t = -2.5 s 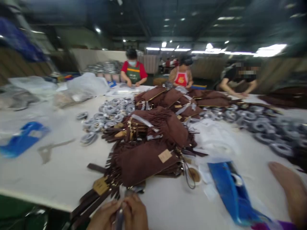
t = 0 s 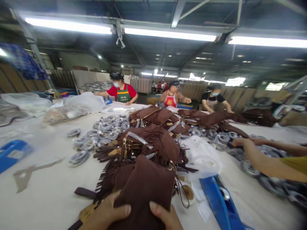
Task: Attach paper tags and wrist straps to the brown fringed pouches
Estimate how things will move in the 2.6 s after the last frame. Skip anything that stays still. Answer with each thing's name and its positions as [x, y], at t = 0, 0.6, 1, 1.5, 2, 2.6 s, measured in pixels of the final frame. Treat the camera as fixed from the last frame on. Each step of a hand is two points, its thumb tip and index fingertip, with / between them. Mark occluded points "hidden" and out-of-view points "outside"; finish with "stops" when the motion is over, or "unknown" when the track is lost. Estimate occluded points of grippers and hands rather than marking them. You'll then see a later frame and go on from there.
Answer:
brown fringed pouch: [144, 195] [141, 135] [149, 136] [148, 100] [148, 108] [148, 108]
plastic-wrapped wrist strap: hidden [138, 181] [134, 144] [131, 121] [136, 121] [136, 121]
brown fringed pouch with paper tag: [122, 178] [122, 178] hidden hidden hidden [147, 172]
left hand: [128, 200]/[133, 187] [118, 135]/[128, 134] [126, 133]/[135, 137] [126, 112]/[129, 116] [123, 134]/[121, 134] [136, 168]/[140, 167]
right hand: [156, 194]/[150, 184] [153, 120]/[153, 118] [159, 123]/[159, 124] [158, 96]/[157, 98] [153, 115]/[153, 116] [166, 153]/[164, 143]

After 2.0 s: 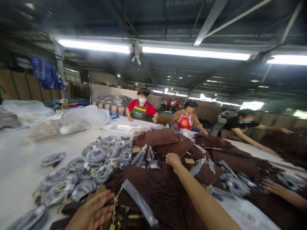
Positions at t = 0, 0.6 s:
left hand: [107, 199]/[107, 191] outside
right hand: [166, 151]/[166, 151] outside

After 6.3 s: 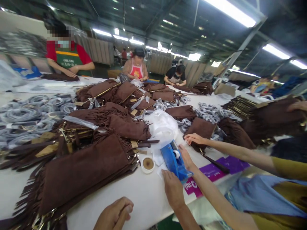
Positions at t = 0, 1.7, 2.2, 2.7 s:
small white wrapping paper: [163, 170] outside outside outside
left hand: [134, 204]/[134, 213] outside outside outside

